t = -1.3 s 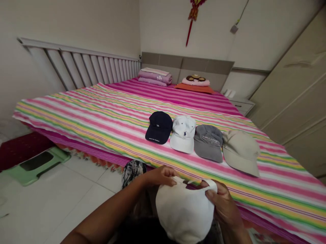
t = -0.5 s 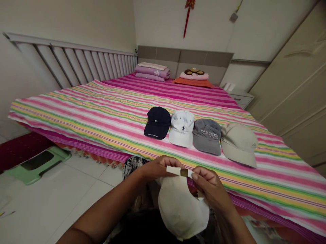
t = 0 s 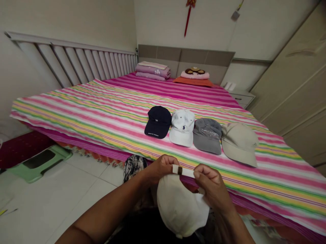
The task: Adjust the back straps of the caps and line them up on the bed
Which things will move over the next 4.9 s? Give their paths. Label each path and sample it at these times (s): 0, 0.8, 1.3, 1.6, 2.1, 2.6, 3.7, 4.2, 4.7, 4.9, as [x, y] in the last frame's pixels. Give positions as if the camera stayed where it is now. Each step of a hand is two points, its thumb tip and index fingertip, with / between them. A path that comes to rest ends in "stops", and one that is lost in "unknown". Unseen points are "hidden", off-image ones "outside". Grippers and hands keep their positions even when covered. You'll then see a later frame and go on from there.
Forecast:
white CK cap: [181, 205] [175, 188] [148, 153] [113, 114] [134, 118] [136, 125] stops
navy cap: [158, 121] [158, 121] [158, 121] [158, 121] [160, 121] [178, 139] [169, 190] [170, 193] [171, 187] [165, 183]
left hand: [182, 170]/[177, 171] [151, 165]/[159, 168] [135, 160]/[135, 151] [116, 123]/[114, 116] [125, 122]/[125, 118] [126, 123]/[123, 119] [165, 168]/[173, 163] [176, 171]/[175, 169] [167, 154]/[165, 156] [163, 147]/[161, 151]
right hand: [194, 171]/[197, 179] [197, 158]/[197, 162] [194, 147]/[186, 151] [167, 138]/[164, 143] [163, 137]/[168, 137] [189, 164]/[189, 158] [185, 167]/[186, 175] [183, 168]/[185, 175] [204, 158]/[197, 161] [187, 183]/[177, 179]

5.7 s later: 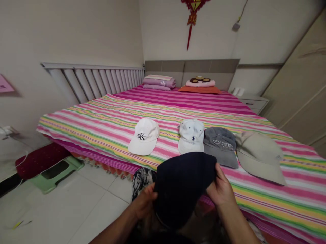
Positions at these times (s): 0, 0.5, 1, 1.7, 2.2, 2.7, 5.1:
navy cap: [182, 186] [148, 117] [144, 135] [155, 136] stops
white polo-logo cap: [192, 136] [192, 136] [192, 136] [179, 164] [191, 216] [191, 226] [145, 115]
left hand: [159, 197]/[165, 184] [136, 128]/[138, 124] [134, 140]/[132, 141] [159, 145]/[165, 145] [189, 181]/[189, 178] [192, 188]/[192, 187] [134, 110]/[134, 111]
right hand: [214, 160]/[207, 159] [201, 176]/[196, 175] [199, 163]/[199, 164] [194, 194]/[193, 190] [206, 185]/[203, 191] [200, 192]/[202, 196] [200, 165]/[198, 165]

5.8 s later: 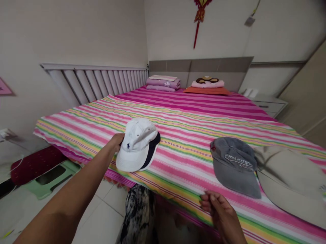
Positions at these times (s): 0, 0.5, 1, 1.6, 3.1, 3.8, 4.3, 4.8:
gray Always cap: [235, 165] [234, 163] [190, 201] outside outside outside outside outside
left hand: [131, 136]/[129, 137] [128, 153]/[125, 145] [167, 165]/[176, 168] [193, 228]/[206, 210] outside outside outside outside
right hand: [210, 194]/[208, 191] [248, 188]/[251, 187] outside/[205, 234] [209, 232]/[204, 230] outside [211, 238]/[206, 240] outside outside

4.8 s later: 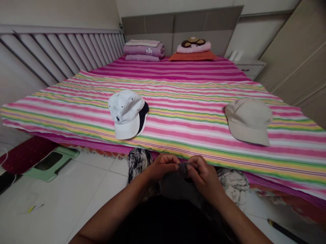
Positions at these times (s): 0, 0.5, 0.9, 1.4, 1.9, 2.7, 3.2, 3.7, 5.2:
gray Always cap: [177, 184] [178, 185] [177, 181] [167, 179] [186, 167] [122, 108] [125, 107] [128, 107] [125, 108]
beige cap: [249, 121] [249, 121] [249, 121] [249, 121] [249, 121] [249, 121] [249, 121] [250, 119] [178, 187]
left hand: [181, 167]/[179, 167] [173, 164]/[173, 164] [162, 151]/[162, 150] [162, 149]/[164, 149] [160, 175]/[165, 165] [112, 116]/[112, 111] unknown
right hand: [187, 165]/[188, 166] [188, 162]/[191, 169] [204, 151]/[205, 157] [187, 179]/[191, 184] [216, 138]/[209, 140] [192, 156]/[183, 155] [209, 144]/[203, 143] [254, 138]/[255, 133] [188, 154]/[191, 165]

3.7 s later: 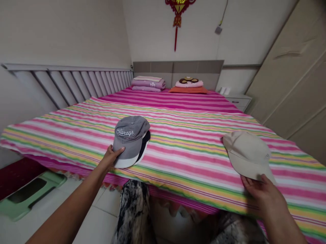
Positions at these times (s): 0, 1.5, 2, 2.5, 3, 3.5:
beige cap: [249, 155] outside outside [176, 231] [172, 225] [183, 208]
left hand: [124, 147]/[118, 144] [175, 204]/[178, 198] [175, 202]/[173, 199] [162, 184]/[162, 188] [157, 175]/[159, 179] [151, 219]/[158, 208]
right hand: [257, 175]/[258, 170] [189, 198]/[194, 213] [185, 198]/[192, 213] [207, 180]/[205, 187] [199, 207]/[193, 199] [214, 175]/[208, 170]

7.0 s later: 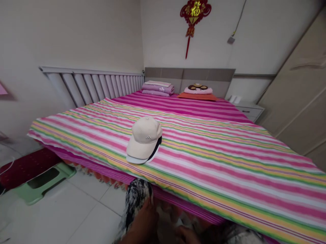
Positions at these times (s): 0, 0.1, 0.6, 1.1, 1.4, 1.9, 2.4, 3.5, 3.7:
left hand: [157, 220]/[156, 217] [157, 221]/[156, 217] [158, 219]/[157, 219] [167, 163]/[161, 179] [166, 155]/[162, 173] [164, 151]/[162, 171] [134, 152]/[134, 153] [132, 155]/[131, 154] [133, 150]/[131, 151]
right hand: [179, 241]/[177, 240] [180, 240]/[178, 240] [178, 232]/[182, 237] [228, 173]/[217, 188] [232, 167]/[220, 183] [213, 167]/[208, 185] [180, 199]/[181, 206] [177, 214]/[180, 220] [177, 214]/[181, 221]

